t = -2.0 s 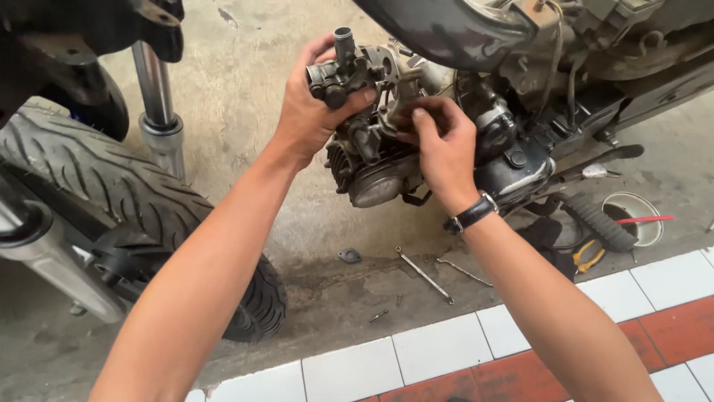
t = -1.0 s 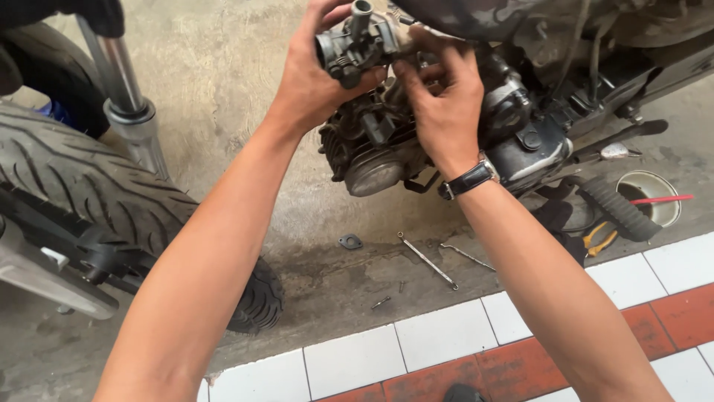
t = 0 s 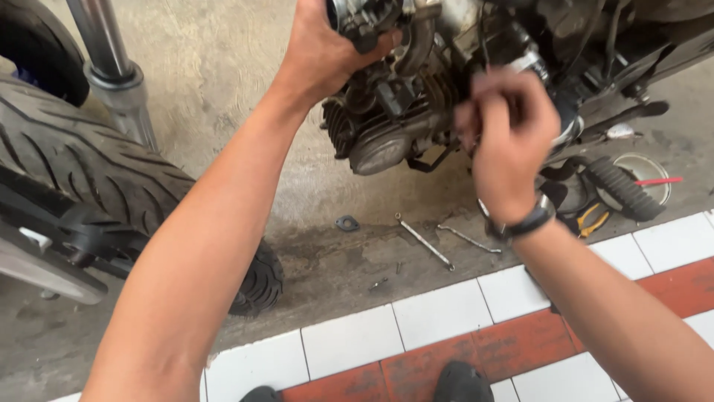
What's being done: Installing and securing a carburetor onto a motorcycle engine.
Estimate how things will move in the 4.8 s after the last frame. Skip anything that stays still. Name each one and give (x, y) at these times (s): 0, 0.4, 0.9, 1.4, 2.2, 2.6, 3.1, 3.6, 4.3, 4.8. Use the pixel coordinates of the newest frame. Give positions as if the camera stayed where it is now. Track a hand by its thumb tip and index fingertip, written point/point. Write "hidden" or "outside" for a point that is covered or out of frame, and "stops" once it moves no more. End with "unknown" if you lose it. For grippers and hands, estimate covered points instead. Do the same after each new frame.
silver metal carburetor: (366, 16) (359, 19) (356, 15) (349, 15) (338, 16) (321, 10) (322, 13) (336, 15) (329, 11) (338, 17)
black carburetor spacer gasket: (347, 223) (347, 223) (350, 233) (378, 248) (446, 70) (423, 62) (377, 3) outside (402, 3) outside
right hand: (487, 92)/(476, 92) (365, 238)/(353, 216) (360, 245)/(350, 229) (383, 242)/(384, 236) (464, 99)/(457, 91) (442, 82)/(452, 58) (376, 31)/(396, 4) (386, 31)/(401, 8) (402, 38)/(417, 22) (393, 29)/(401, 6)

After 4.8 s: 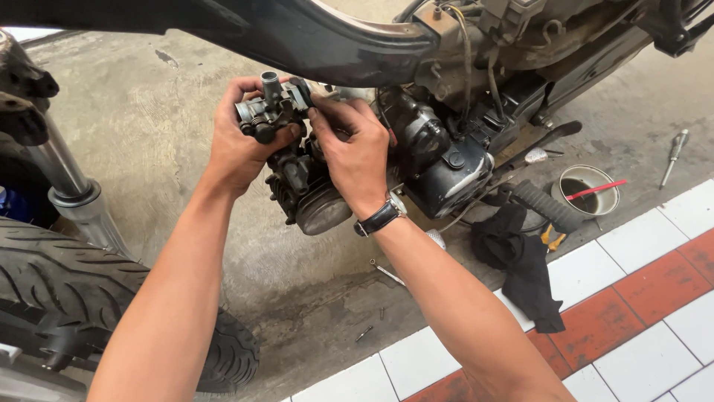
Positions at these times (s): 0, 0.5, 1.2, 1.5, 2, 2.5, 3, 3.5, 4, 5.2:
silver metal carburetor: (271, 111) (269, 109) (266, 110) (266, 112) (264, 115) (245, 108) (242, 122) (268, 146) (265, 138) (271, 106)
black carburetor spacer gasket: (302, 93) (301, 91) (300, 97) (312, 102) (313, 117) (354, 156) (348, 138) (316, 130) (301, 118) (301, 90)
left hand: (299, 129)/(273, 89) (300, 124)/(271, 85) (298, 124)/(268, 85) (293, 125)/(261, 87) (293, 133)/(264, 93) (275, 121)/(244, 88) (268, 133)/(240, 98) (293, 164)/(273, 116) (290, 154)/(267, 107) (302, 121)/(267, 82)
right hand: (312, 113)/(315, 96) (312, 110)/(314, 96) (310, 119)/(307, 90) (312, 124)/(306, 77) (314, 136)/(302, 90) (361, 146)/(361, 136) (353, 125)/(357, 126) (317, 139)/(324, 130) (304, 146)/(308, 123) (314, 113)/(313, 94)

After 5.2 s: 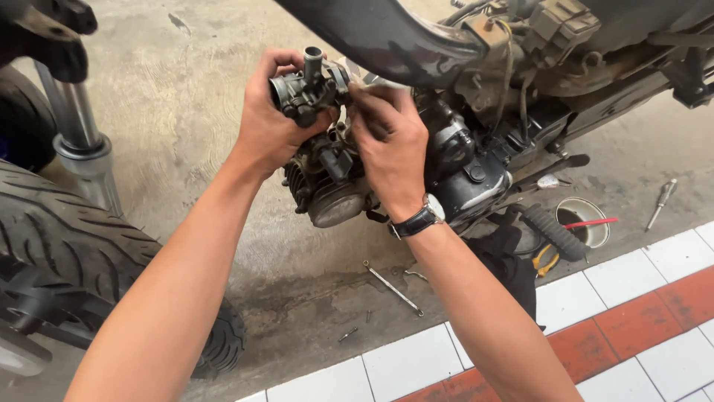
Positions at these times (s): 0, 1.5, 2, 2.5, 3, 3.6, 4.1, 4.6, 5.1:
silver metal carburetor: (308, 92) (305, 90) (308, 94) (307, 93) (307, 92) (272, 88) (302, 154) (359, 179) (389, 203)
black carburetor spacer gasket: (345, 80) (342, 80) (346, 87) (339, 85) (344, 86) (344, 93) (365, 148) (402, 162) (425, 172)
left hand: (336, 112)/(309, 66) (334, 114)/(308, 57) (334, 114)/(314, 67) (333, 111)/(312, 62) (335, 112)/(307, 67) (293, 102)/(271, 57) (312, 177)/(316, 111) (382, 214)/(365, 142) (405, 232)/(400, 168)
right hand: (354, 107)/(356, 86) (352, 113)/(354, 88) (360, 108)/(358, 73) (351, 105)/(343, 76) (352, 106)/(348, 71) (351, 116)/(362, 83) (380, 150)/(375, 122) (405, 153)/(396, 132) (443, 185)/(421, 147)

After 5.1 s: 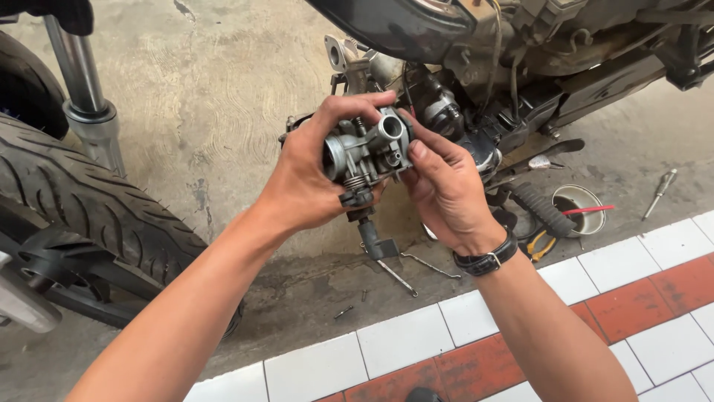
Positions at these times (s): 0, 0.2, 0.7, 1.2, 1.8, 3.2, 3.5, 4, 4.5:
silver metal carburetor: (366, 154) (367, 161) (362, 171) (357, 179) (334, 186) (299, 198) (303, 192) (312, 180) (333, 171)
black carburetor spacer gasket: (406, 134) (403, 135) (399, 138) (396, 148) (375, 153) (338, 182) (341, 167) (351, 145) (371, 135)
left hand: (382, 185)/(374, 118) (385, 189)/(378, 120) (387, 196)/(370, 137) (381, 201)/(364, 153) (371, 202)/(326, 153) (326, 212)/(283, 181) (338, 205)/(293, 170) (346, 194)/(303, 160) (337, 186)/(342, 146)
right hand: (421, 144)/(404, 112) (416, 150)/(396, 120) (414, 157)/(394, 122) (409, 166)/(391, 129) (393, 178)/(387, 113) (352, 212)/(345, 151) (355, 199)/(340, 147) (364, 172)/(350, 135) (386, 158)/(370, 130)

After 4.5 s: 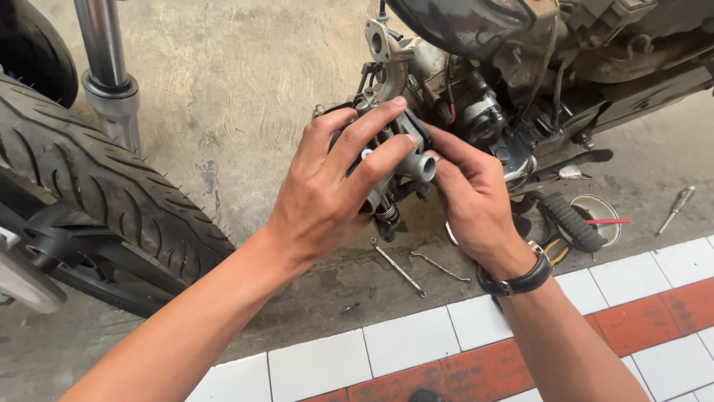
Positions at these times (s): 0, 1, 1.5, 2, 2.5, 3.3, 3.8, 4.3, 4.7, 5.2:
silver metal carburetor: (383, 165) (346, 235) (360, 229) (365, 227) (361, 230) (381, 242) (394, 282) (362, 263) (349, 247) (340, 225)
black carburetor spacer gasket: (418, 130) (402, 208) (420, 191) (420, 182) (415, 183) (440, 193) (456, 228) (423, 240) (398, 212) (402, 181)
left hand: (379, 181)/(405, 140) (371, 267)/(352, 196) (398, 255)/(351, 193) (406, 250)/(356, 199) (402, 250)/(349, 199) (409, 257)/(388, 254) (432, 310)/(394, 311) (407, 312)/(345, 202) (402, 280)/(325, 199) (387, 248)/(320, 182)
right hand: (434, 155)/(416, 125) (405, 199)/(391, 189) (437, 200)/(436, 166) (441, 216)/(435, 190) (444, 211)/(436, 199) (453, 216)/(461, 201) (477, 250)/(482, 237) (416, 220)/(407, 206) (412, 221)/(401, 193) (422, 196)/(415, 174)

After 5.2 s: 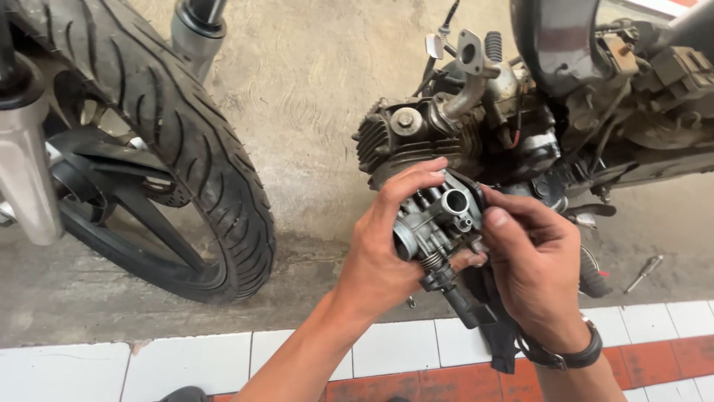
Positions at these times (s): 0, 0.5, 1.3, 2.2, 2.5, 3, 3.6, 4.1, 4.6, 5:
silver metal carburetor: (436, 223) (428, 212) (389, 189) (391, 192) (391, 196) (392, 194) (409, 208) (408, 206) (420, 208) (430, 216)
black carburetor spacer gasket: (476, 195) (471, 188) (481, 158) (483, 161) (481, 165) (471, 167) (462, 185) (450, 206) (470, 202) (481, 207)
left hand: (472, 257)/(436, 177) (457, 241)/(427, 169) (428, 212)/(379, 150) (431, 219)/(387, 147) (427, 230)/(392, 144) (418, 225)/(388, 140) (422, 235)/(407, 148) (434, 238)/(409, 148) (452, 252)/(417, 159) (463, 255)/(427, 165)
right hand: (497, 215)/(489, 192) (490, 210)/(486, 186) (486, 183)/(501, 166) (488, 186)/(501, 173) (492, 188)/(513, 171) (481, 196)/(502, 172) (480, 189)/(491, 181) (451, 212)/(460, 198) (471, 244)/(477, 201) (489, 247)/(488, 205)

